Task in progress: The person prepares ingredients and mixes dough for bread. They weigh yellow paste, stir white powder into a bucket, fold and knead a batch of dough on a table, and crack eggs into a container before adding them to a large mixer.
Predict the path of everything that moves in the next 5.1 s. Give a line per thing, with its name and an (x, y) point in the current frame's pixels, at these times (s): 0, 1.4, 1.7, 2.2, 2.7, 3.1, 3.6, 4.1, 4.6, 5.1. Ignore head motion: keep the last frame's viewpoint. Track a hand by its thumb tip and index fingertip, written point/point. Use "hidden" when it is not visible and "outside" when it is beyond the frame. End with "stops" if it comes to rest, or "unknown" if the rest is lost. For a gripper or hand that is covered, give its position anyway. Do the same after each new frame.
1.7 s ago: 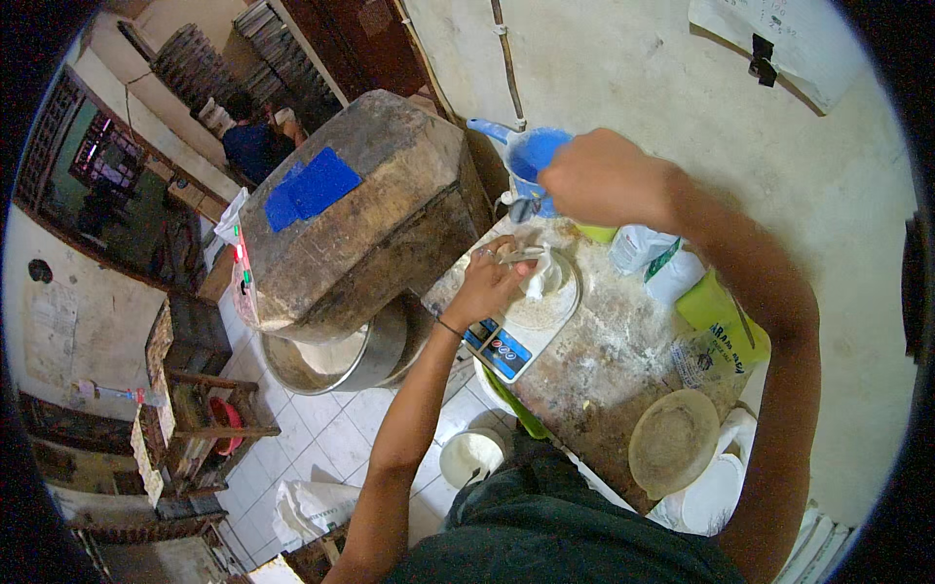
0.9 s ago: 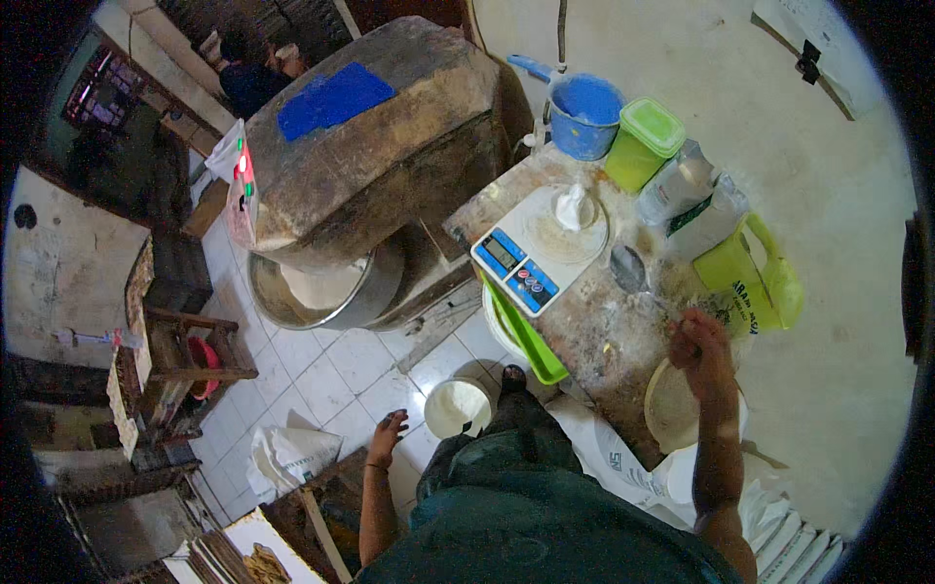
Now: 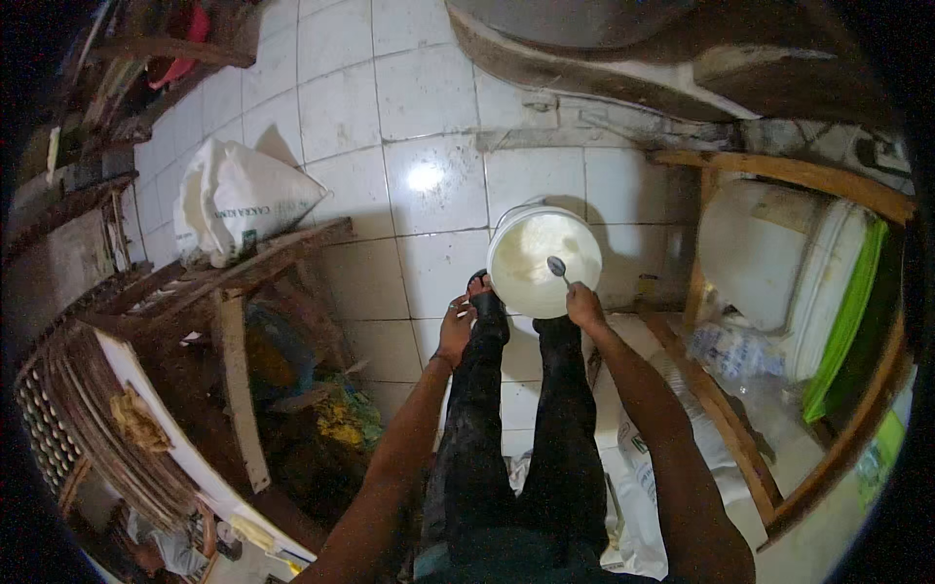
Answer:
metal spoon: (562, 274) (562, 323) (680, 396) hidden hidden hidden hidden hidden hidden hidden
left hand: (474, 303)/(469, 293) (425, 349)/(417, 341) (406, 325)/(409, 319) unknown
right hand: (569, 289)/(572, 290) (586, 343)/(573, 343) (697, 444)/(682, 431) unknown

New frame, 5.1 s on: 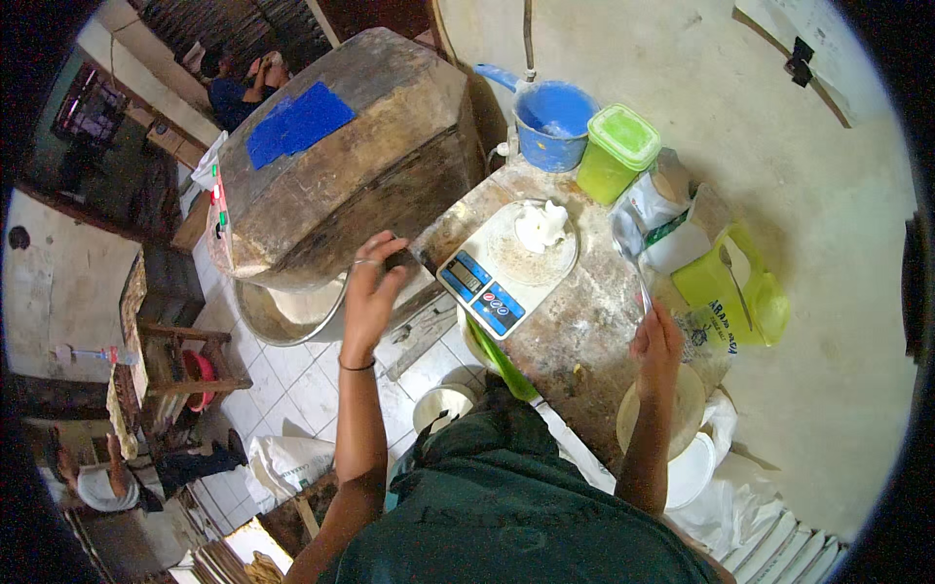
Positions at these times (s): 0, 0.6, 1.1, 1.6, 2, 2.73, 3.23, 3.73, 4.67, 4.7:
metal spoon: (637, 263) (609, 236) (585, 241) (576, 255) (576, 256) (645, 257) (657, 289) (571, 325) (460, 407) (460, 407)
left hand: (400, 271)/(405, 244) (457, 259)/(454, 222) (549, 273)/(537, 227) (553, 275)/(539, 227) (551, 274)/(544, 223) (529, 223)/(527, 201) (284, 277)/(276, 261) (316, 362)/(308, 345) (387, 559)/(389, 558) (383, 551)/(386, 550)
right hand: (651, 313)/(641, 299) (633, 281)/(625, 265) (613, 272)/(607, 256) (604, 286)/(597, 269) (604, 287)/(588, 274) (668, 311)/(645, 291) (681, 344)/(661, 324) (597, 377)/(584, 360) (488, 436)/(495, 441) (496, 438)/(499, 443)

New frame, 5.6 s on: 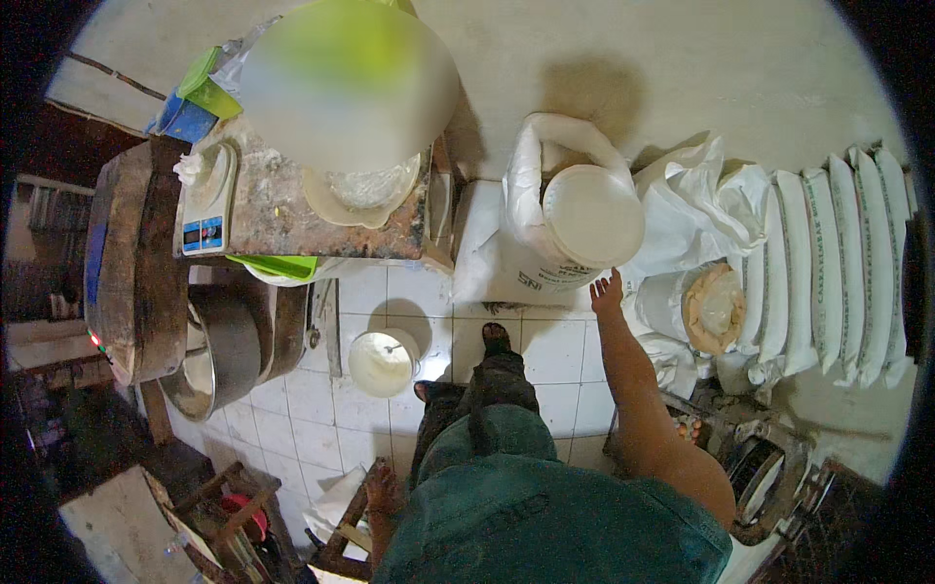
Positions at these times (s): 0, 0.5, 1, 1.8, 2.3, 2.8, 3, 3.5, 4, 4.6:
round white bucket lid: (593, 216) (623, 242) (436, 342) (392, 345) stops
left hand: (381, 471)/(387, 468) (407, 490)/(397, 478) (379, 470)/(383, 466) (492, 518)/(500, 511) (406, 564)/(403, 567) outside outside outside outside outside
right hand: (614, 268)/(608, 274) (644, 288)/(653, 274) (438, 350)/(443, 334) (401, 412)/(399, 391) (392, 347)/(403, 348) (324, 465)/(334, 465) (328, 561)/(335, 559) outside outside outside

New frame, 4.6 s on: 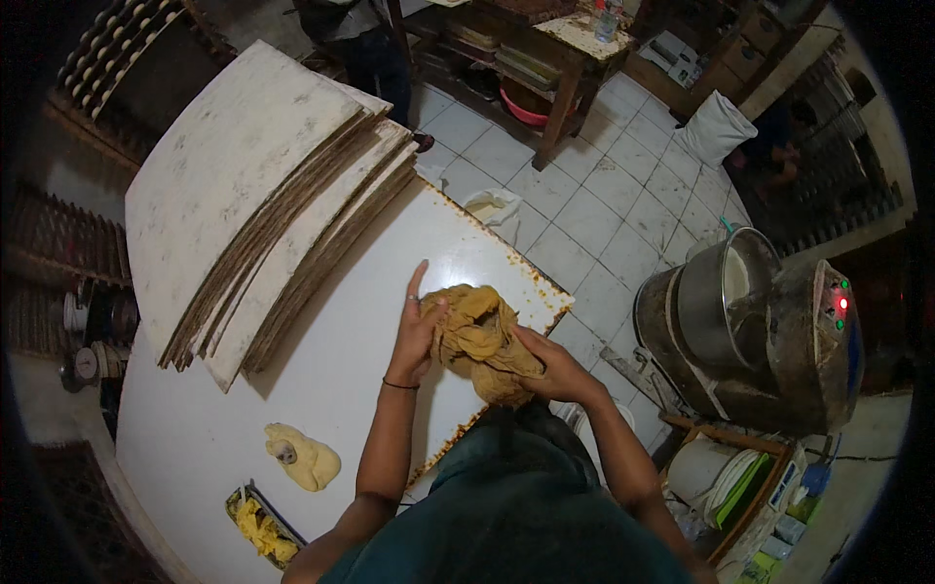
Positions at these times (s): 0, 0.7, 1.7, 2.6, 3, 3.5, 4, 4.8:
mustard-brown cloth rag: (479, 342) (414, 304) (414, 304) (414, 304) (414, 304) (414, 304) (414, 304) (354, 315)
left hand: (444, 299)/(433, 272) (524, 313)/(504, 282) (659, 286)/(654, 279) (625, 315)/(617, 312) (671, 408)/(665, 397) (563, 464)/(558, 462) (503, 511)/(503, 508) (375, 521)/(376, 511)
right hand: (523, 376)/(520, 322) (613, 496)/(605, 498) (625, 498)/(621, 496) (768, 485)/(779, 486) (756, 452)/(762, 446) (681, 463)/(679, 458) (576, 366)/(577, 349) (363, 295)/(349, 278)

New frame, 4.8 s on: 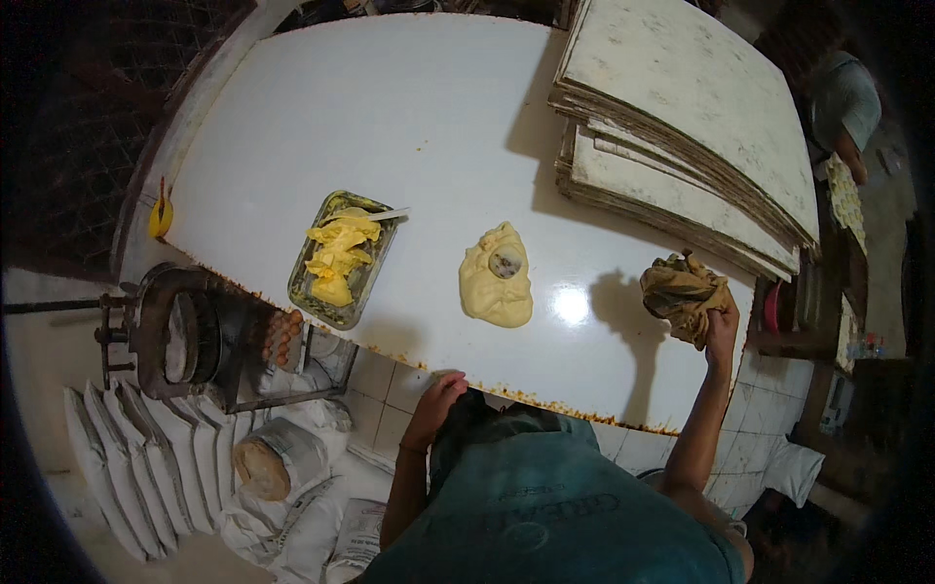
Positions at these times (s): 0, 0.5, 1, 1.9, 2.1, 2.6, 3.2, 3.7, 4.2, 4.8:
mustard-brown cloth rag: (684, 295) (579, 57) (451, 118) stops
pale yellow dough lump: (495, 277) (495, 277) (495, 277) (502, 263) (500, 285) (507, 244) (506, 287) (503, 289) (494, 320) (498, 317)
left hand: (460, 386)/(463, 378) (402, 329)/(413, 321) (414, 320)/(425, 318) (476, 303)/(494, 283) (461, 329)/(479, 314) (505, 226)/(493, 220) (500, 266)/(502, 258) (479, 292)/(461, 251) (474, 340)/(478, 313) (480, 332)/(500, 322)
right hand: (710, 303)/(711, 281) (585, 108)/(601, 85) (498, 373)/(496, 353) (515, 317)/(517, 293) (525, 347)/(522, 329) (533, 242)/(539, 229) (511, 269)/(514, 267) (531, 307)/(573, 274) (502, 357)/(507, 340) (506, 360)/(527, 339)

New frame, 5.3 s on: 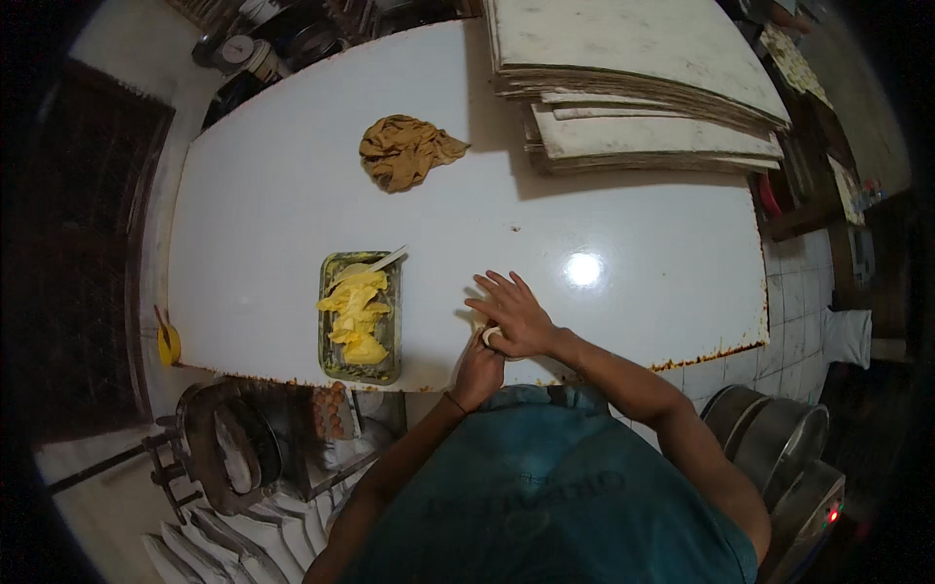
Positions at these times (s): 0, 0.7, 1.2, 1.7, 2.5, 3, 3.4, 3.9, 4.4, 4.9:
pale yellow dough lump: (491, 330) (506, 301) (518, 228) (547, 185) hidden hidden hidden hidden hidden outside
clear plastic tub of oil: hidden hidden hidden outside outside outside outside outside outside (238, 581)
left hand: (501, 357)/(509, 348) (439, 364)/(444, 351) (490, 437)/(486, 423) (460, 488)/(453, 476) (424, 535)/(428, 530) (472, 544)/(472, 540) (447, 577)/(451, 573) outside outside outside
right hand: (491, 337)/(478, 315) (485, 280)/(495, 272) (492, 237)/(491, 223) (507, 236)/(511, 196) (298, 515)/(293, 515) (139, 570)/(137, 561) (140, 564)/(138, 558) (137, 558)/(137, 549) (149, 558)/(149, 550) (255, 558)/(254, 550)

